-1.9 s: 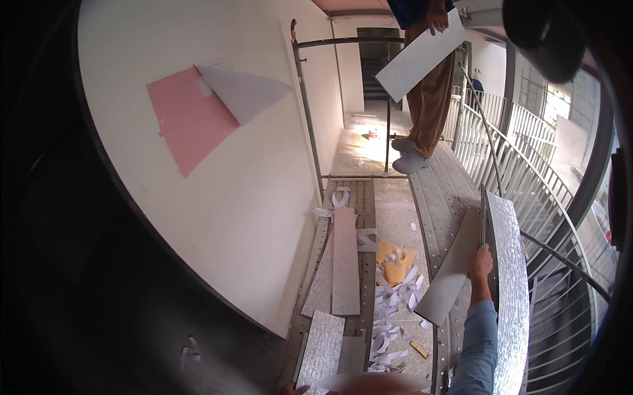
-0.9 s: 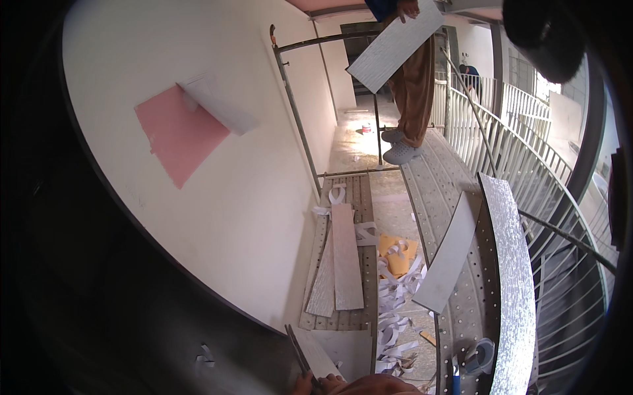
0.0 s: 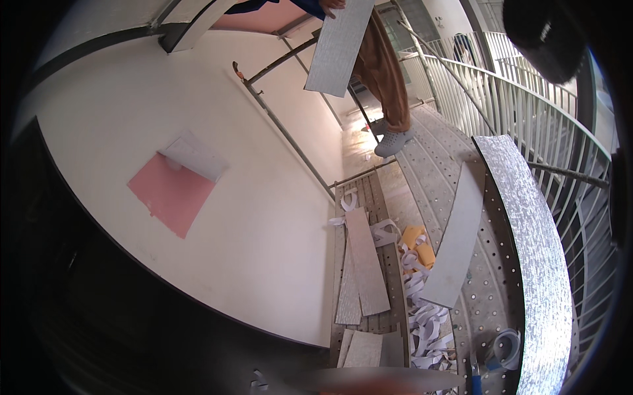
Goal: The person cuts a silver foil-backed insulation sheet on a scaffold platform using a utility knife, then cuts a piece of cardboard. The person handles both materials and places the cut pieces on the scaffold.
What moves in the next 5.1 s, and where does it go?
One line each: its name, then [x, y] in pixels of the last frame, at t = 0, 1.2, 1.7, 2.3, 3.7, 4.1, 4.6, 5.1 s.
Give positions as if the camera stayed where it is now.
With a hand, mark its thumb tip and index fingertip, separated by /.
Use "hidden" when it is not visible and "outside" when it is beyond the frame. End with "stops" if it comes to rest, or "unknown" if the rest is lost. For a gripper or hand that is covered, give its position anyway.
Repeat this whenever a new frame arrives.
silver foil insulation piece with tan backing: [364, 352] [379, 370] [379, 377] [402, 388] [420, 390] [391, 371] [382, 390] outside
silver foil insulation piece: [345, 349] [339, 374] [355, 375] [347, 367] [473, 246] stops
left hand: [346, 372]/[343, 372] outside outside [335, 393]/[339, 391] [440, 330]/[440, 322] [363, 373]/[372, 383] [372, 390]/outside outside
right hand: [365, 375]/[374, 373] [392, 381]/[396, 375] [391, 391]/[398, 383] outside outside outside/[400, 394] outside outside

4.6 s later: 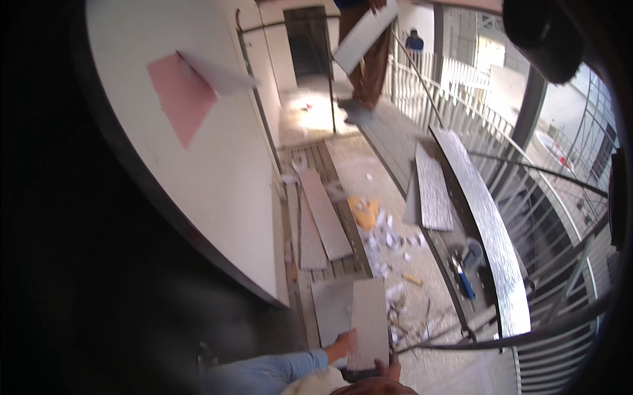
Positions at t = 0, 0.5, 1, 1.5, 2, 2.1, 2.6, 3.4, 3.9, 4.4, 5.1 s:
silver foil insulation piece with tan backing: [369, 324] [387, 345] [401, 362] [376, 367] [336, 295] [319, 291] [293, 277] [301, 265] [269, 253] [289, 205] [273, 155]
left hand: [355, 329]/[360, 336] outside outside [359, 392]/[349, 372] [316, 316]/[310, 307] [306, 307]/[299, 299] [281, 290]/[273, 285] [280, 273]/[277, 270] [250, 249]/[251, 246] [276, 199]/[282, 197] [259, 150]/[258, 149]
right hand: [375, 362]/[385, 353] [410, 380]/[413, 379] [423, 375]/[426, 369] [400, 361]/[401, 353] [419, 272]/[425, 258] [429, 252]/[436, 243] [421, 260]/[433, 244] [410, 273]/[422, 258] [402, 302]/[400, 302] [401, 310]/[400, 312] [379, 231]/[381, 237]

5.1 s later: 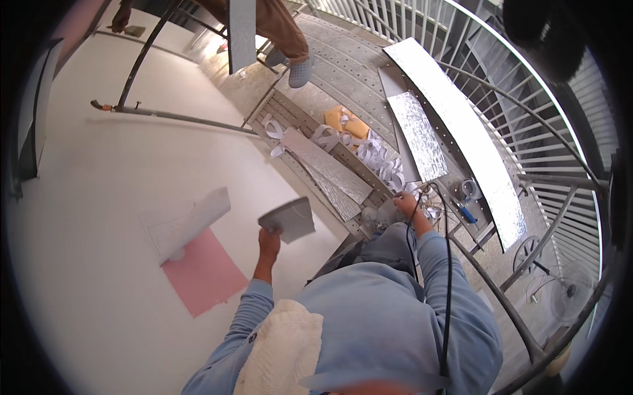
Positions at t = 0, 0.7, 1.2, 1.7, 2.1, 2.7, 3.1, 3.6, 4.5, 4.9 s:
silver foil insulation piece with tan backing: [289, 219] [284, 223] [296, 222] [284, 225] [249, 223] [216, 263] [252, 253] [293, 256] outside outside
blue utility knife: [465, 211] [465, 211] [465, 213] [458, 219] [431, 171] [429, 128] [430, 115] [435, 118] outside outside
left hand: [279, 229]/[274, 223] [265, 225]/[262, 217] [282, 223]/[280, 221] [272, 238]/[272, 232] [228, 243]/[226, 229] [168, 267]/[178, 259] [205, 247]/[217, 243] [262, 238]/[287, 226] outside unknown
right hand: [392, 199]/[394, 196] [442, 222]/[445, 220] [469, 219]/[470, 213] [460, 225]/[463, 220] [428, 179]/[426, 174] [422, 134]/[416, 130] [428, 132]/[416, 123] [439, 144]/[419, 127] outside [279, 1]/[288, 3]

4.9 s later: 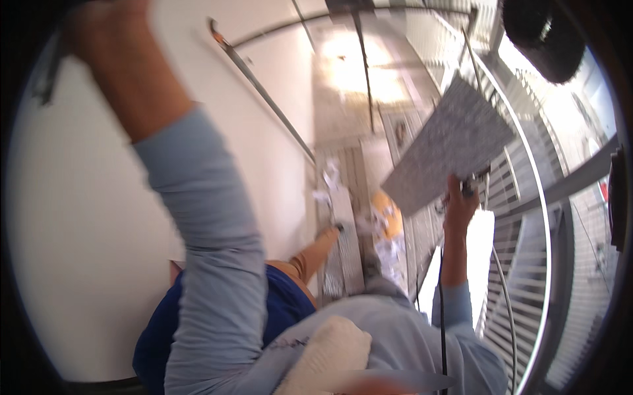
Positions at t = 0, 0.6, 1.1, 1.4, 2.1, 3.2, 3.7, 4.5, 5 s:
silver foil insulation piece with tan backing: [448, 146] [498, 168] [483, 117] [425, 59] [314, 28] outside outside outside outside
blue utility knife: [469, 184] [508, 202] [500, 147] [454, 74] [356, 22] hidden outside outside outside
right hand: [452, 176]/[455, 182] [503, 186]/[507, 189] [487, 138]/[489, 142] [443, 77]/[446, 74] [348, 29]/[351, 25] [421, 34]/[425, 37] outside outside outside

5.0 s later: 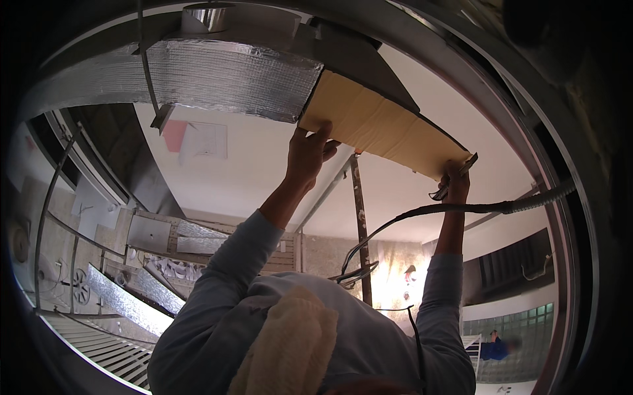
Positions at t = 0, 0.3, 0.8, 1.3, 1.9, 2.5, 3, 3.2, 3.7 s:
silver foil insulation piece with tan backing: [382, 124] [382, 125] [384, 128] [388, 126] [386, 126] [399, 134] [426, 158] [394, 144] [390, 122]
blue utility knife: [463, 167] [464, 166] [462, 163] [463, 161] [465, 167] [425, 265] [386, 277] [376, 268] [372, 247]
left hand: [329, 124]/[323, 120] [326, 122]/[321, 117] [322, 122]/[316, 116] [379, 149]/[373, 129] [389, 139]/[394, 95] [390, 130]/[396, 90] [380, 114]/[389, 73] [376, 115]/[388, 74] [377, 125]/[388, 82]
right hand: [449, 162]/[451, 162] [449, 161]/[451, 160] [447, 160]/[449, 160] [448, 153]/[450, 156] [451, 157]/[455, 159] [418, 260]/[418, 264] [380, 275]/[385, 274] [372, 265]/[374, 266] [368, 253]/[376, 247]

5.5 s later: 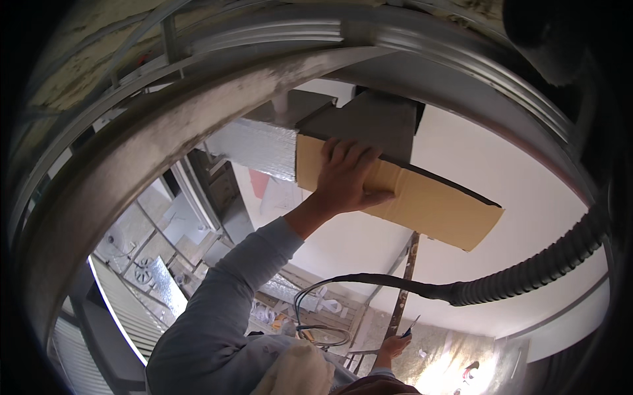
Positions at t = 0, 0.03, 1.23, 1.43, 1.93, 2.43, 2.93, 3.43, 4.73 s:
blue utility knife: [408, 332] [407, 332] [407, 331] [407, 332] [407, 334] [407, 334] [409, 334] [495, 236] [491, 242]
left hand: [390, 195]/[378, 150] [390, 195]/[378, 150] [399, 172]/[395, 154] [401, 170]/[395, 157] [403, 168]/[395, 157] [403, 169]/[396, 157] stops
right hand: [402, 336]/[410, 333] [402, 335]/[410, 333] [401, 334]/[409, 332] [401, 334]/[409, 331] [402, 335]/[410, 332] [401, 335]/[410, 333] [404, 333]/[413, 331] [485, 231]/[482, 228] [476, 233]/[473, 242]

